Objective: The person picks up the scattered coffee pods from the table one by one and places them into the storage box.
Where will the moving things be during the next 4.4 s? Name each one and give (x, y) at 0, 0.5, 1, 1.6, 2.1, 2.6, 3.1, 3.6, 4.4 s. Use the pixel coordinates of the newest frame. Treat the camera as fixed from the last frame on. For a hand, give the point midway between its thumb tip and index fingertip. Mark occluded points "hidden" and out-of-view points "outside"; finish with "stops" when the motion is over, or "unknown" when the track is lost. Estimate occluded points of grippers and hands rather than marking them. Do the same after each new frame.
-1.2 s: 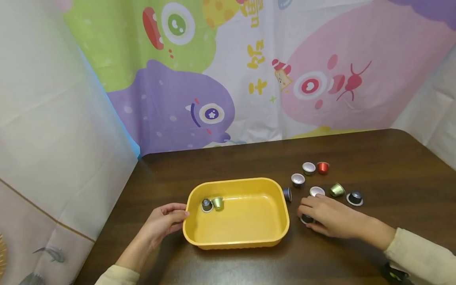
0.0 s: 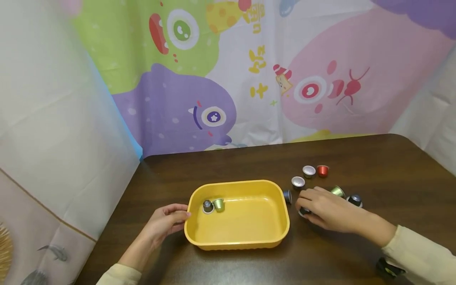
black coffee pod: (305, 211) (303, 208) (300, 203) (292, 200) (285, 198) (281, 198) (276, 196) (272, 196) (261, 194)
right hand: (295, 210) (294, 207) (292, 202) (284, 198) (278, 198) (274, 198) (269, 197) (266, 196) (256, 194)

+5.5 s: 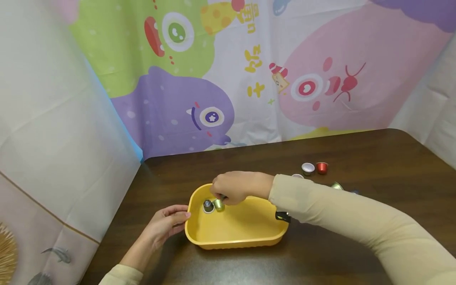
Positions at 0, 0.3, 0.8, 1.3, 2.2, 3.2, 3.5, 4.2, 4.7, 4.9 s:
black coffee pod: (222, 196) (215, 201) (209, 210) (206, 216) (208, 219) stops
right hand: (222, 196) (215, 199) (207, 208) (204, 213) (204, 213) (214, 202) (220, 198) (237, 190) (253, 186) (258, 184)

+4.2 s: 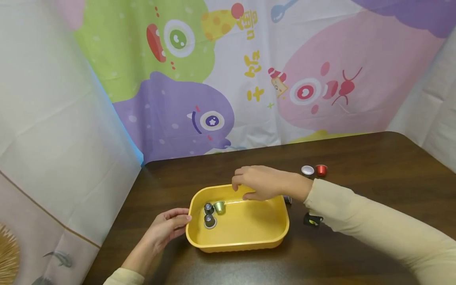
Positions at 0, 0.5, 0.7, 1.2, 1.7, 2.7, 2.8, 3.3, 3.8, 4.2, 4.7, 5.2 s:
gray coffee pod with silver lid: (315, 195) (315, 195) (315, 195) (315, 195) (315, 195) (315, 195) (315, 195) (315, 195) (312, 196) (309, 195) (305, 195) (296, 193)
right hand: (237, 192) (253, 188) (259, 187) (274, 185) (291, 189) (304, 194) (304, 194) (304, 195) (301, 195) (299, 195) (296, 194) (289, 192)

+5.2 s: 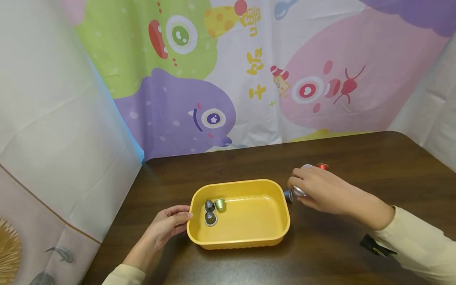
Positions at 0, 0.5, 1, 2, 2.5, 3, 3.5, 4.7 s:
gray coffee pod with silver lid: (299, 191) (287, 186) (276, 186) (252, 187) (237, 195) (229, 200) hidden (236, 203)
right hand: (290, 191) (277, 186) (267, 185) (246, 186) (234, 195) (228, 197) (225, 197) (229, 195)

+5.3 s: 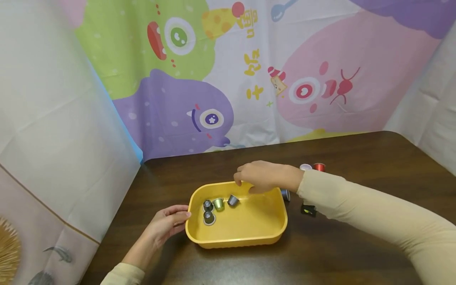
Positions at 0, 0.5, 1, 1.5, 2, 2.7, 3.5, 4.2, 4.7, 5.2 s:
dark blue coffee pod: (286, 195) (286, 195) (286, 195) (286, 195) (286, 193) (288, 193) (291, 193) (291, 189) (289, 185) (285, 182)
right hand: (242, 187) (258, 181) (271, 181) (276, 191) (279, 194) (281, 193) (283, 192) (282, 188) (281, 185) (277, 181)

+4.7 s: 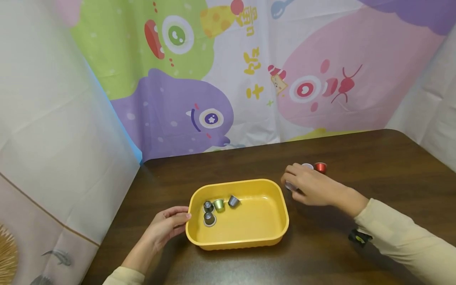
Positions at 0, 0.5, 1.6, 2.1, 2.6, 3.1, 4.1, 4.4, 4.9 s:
dark blue coffee pod: (290, 186) (286, 183) (260, 184) (252, 186) (244, 190) (230, 202) hidden hidden (215, 219)
right hand: (282, 185) (278, 181) (254, 184) (247, 187) (240, 190) (229, 201) (211, 213) stops

